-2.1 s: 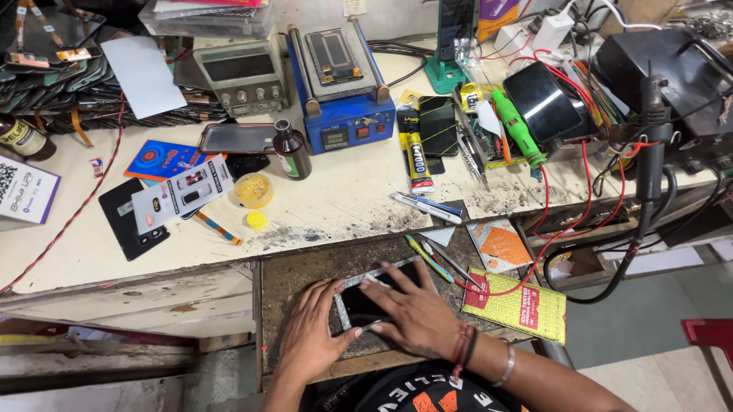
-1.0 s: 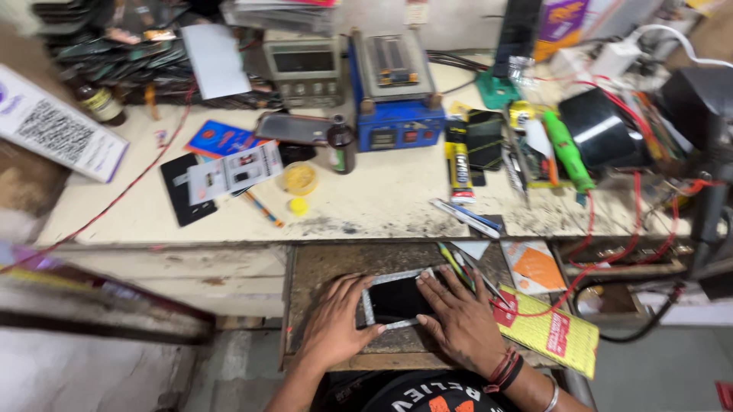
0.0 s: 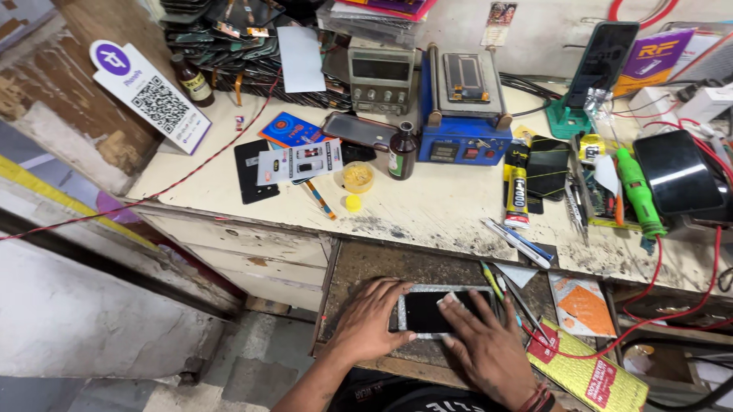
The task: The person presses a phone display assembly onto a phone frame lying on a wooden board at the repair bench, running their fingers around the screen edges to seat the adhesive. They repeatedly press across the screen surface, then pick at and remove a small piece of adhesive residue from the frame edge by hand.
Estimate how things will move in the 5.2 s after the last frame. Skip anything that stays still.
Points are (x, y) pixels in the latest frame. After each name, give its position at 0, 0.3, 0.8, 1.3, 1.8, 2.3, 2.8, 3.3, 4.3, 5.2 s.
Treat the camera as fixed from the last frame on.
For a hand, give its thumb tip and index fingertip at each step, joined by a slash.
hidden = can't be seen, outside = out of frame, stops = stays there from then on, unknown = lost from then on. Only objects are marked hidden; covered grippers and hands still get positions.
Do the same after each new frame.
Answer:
small white cleaning wipe: (448, 300) (415, 313) (414, 315) (425, 322) (432, 322) (436, 317) (430, 308) (435, 301) (431, 324) (427, 322)
left hand: (413, 337)/(407, 282) (411, 338)/(406, 281) (410, 339)/(406, 283) (406, 338)/(406, 283) (403, 339)/(403, 282) (402, 339)/(401, 281) (405, 337)/(401, 280) (408, 335)/(404, 281) (408, 337)/(407, 281) (398, 337)/(407, 281)
right hand: (446, 339)/(443, 302) (415, 360)/(411, 319) (416, 362)/(411, 322) (419, 367)/(414, 328) (426, 362)/(421, 326) (429, 355)/(426, 320) (422, 350)/(420, 315) (426, 347)/(425, 308) (436, 365)/(424, 333) (436, 364)/(420, 334)

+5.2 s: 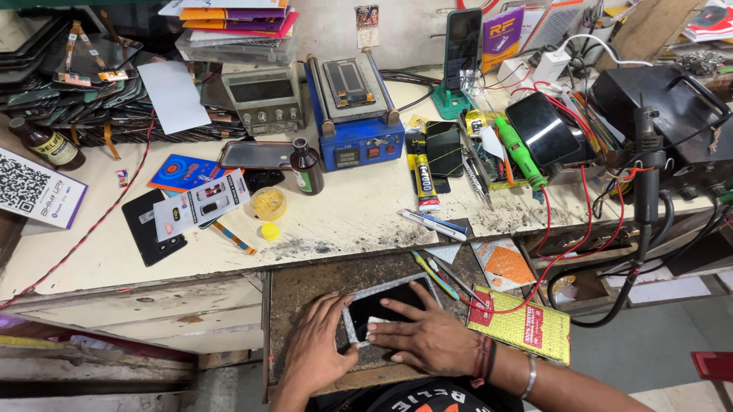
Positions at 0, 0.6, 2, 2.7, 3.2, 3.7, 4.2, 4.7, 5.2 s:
small white cleaning wipe: (376, 324) (389, 323) (385, 320) (411, 314) (411, 313) (410, 312) (403, 313) (402, 313) (396, 310)
right hand: (394, 360)/(372, 338) (404, 356)/(385, 334) (400, 351)/(383, 334) (425, 344)/(406, 328) (426, 340)/(405, 326) (426, 342)/(405, 330) (421, 344)/(399, 332) (424, 343)/(398, 331) (406, 343)/(391, 326)

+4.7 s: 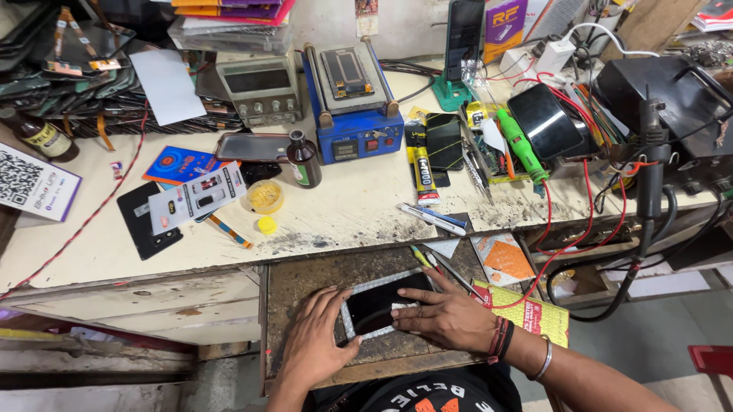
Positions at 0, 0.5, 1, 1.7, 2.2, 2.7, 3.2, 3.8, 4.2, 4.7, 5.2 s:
small white cleaning wipe: (401, 307) (394, 304) (405, 300) (384, 303) (406, 288) (409, 285) (402, 297) (412, 285) (429, 299) (429, 297) (406, 308)
left hand: (357, 341)/(344, 286) (358, 341)/(344, 285) (357, 340)/(345, 285) (358, 339)/(346, 286) (358, 340)/(346, 289) (364, 351)/(349, 299) (365, 355)/(351, 300) (366, 356)/(349, 303) stops
right hand: (422, 337)/(396, 325) (405, 337)/(389, 320) (408, 340)/(397, 309) (386, 353)/(376, 314) (401, 334)/(399, 292) (404, 336)/(401, 294) (400, 344)/(395, 303) (408, 333)/(405, 293) (422, 347)/(423, 306) (420, 345)/(424, 303) (413, 331)/(421, 291)

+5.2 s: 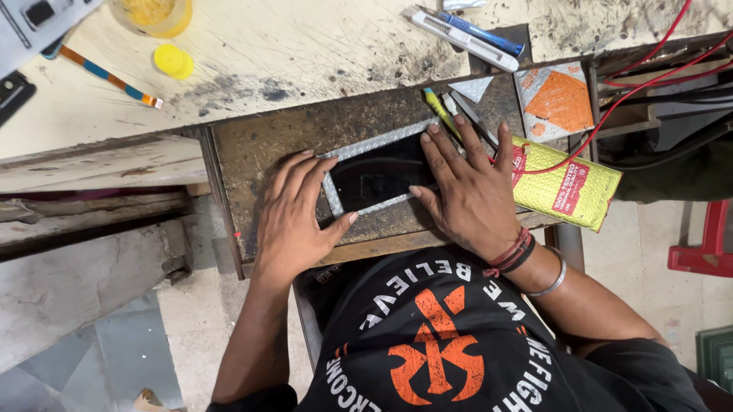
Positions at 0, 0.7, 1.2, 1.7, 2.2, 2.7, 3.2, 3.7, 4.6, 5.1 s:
small white cleaning wipe: (407, 162) (363, 183) (430, 154) (434, 180) (438, 208) (443, 239) (464, 219) (489, 198) (427, 216) (419, 202)
left hand: (355, 217)/(330, 159) (352, 216)/(328, 157) (351, 208)/(327, 150) (350, 195)/(326, 139) (442, 253)/(436, 192) (377, 224)/(384, 233) (218, 226)/(230, 218) unknown
right hand: (414, 188)/(429, 137) (366, 250)/(354, 189) (431, 194)/(420, 167) (438, 219)/(427, 211) (442, 231)/(425, 227) (453, 238)/(451, 225) (473, 216)/(467, 207) (505, 190)/(496, 168) (451, 217)/(437, 182) (459, 189)/(443, 159)

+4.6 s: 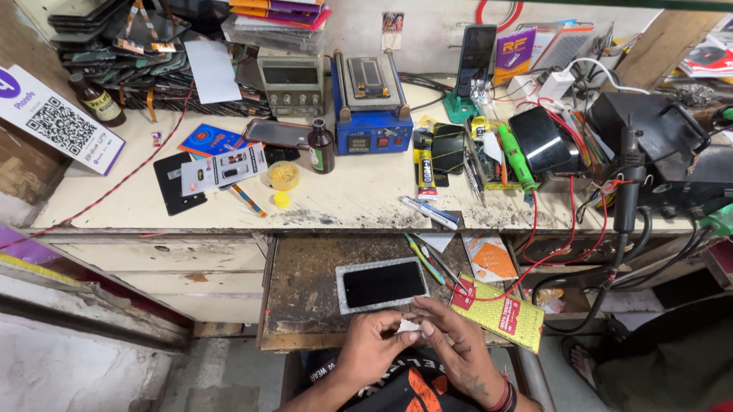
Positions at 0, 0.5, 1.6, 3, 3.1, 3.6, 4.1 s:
small white cleaning wipe: (409, 327) (404, 323) (414, 322) (407, 322) (408, 322) (409, 312) (412, 323)
left hand: (421, 335)/(419, 322) (405, 326)/(412, 329) (399, 323)/(406, 325) (402, 319)/(402, 311) (403, 317)/(405, 304) (402, 318)/(403, 314) (395, 315)/(403, 313)
right hand: (426, 326)/(417, 302) (432, 313)/(422, 293) (434, 316)/(426, 323) (414, 327)/(409, 318) (415, 324)/(410, 318) (413, 317)/(410, 311) (423, 320)/(416, 313)

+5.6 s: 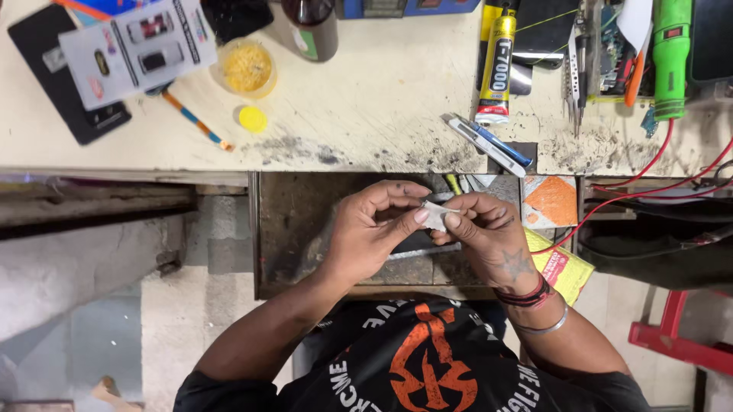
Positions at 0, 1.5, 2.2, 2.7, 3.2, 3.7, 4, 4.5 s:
small white cleaning wipe: (436, 216) (435, 257) (435, 248) (427, 242) (438, 243) (433, 252) (435, 249) (466, 137)
left hand: (422, 216)/(425, 194) (430, 252)/(431, 230) (428, 262)/(423, 245) (421, 248)/(425, 235) (425, 250)/(430, 239) (426, 259)/(429, 247) (411, 260)/(413, 247) (375, 249)/(365, 218)
right hand: (452, 217)/(445, 210) (450, 259)/(443, 253) (441, 243)/(435, 236) (432, 249)/(425, 237) (438, 249)/(438, 223) (435, 251)/(429, 243) (443, 252)/(440, 245) (464, 142)/(471, 137)

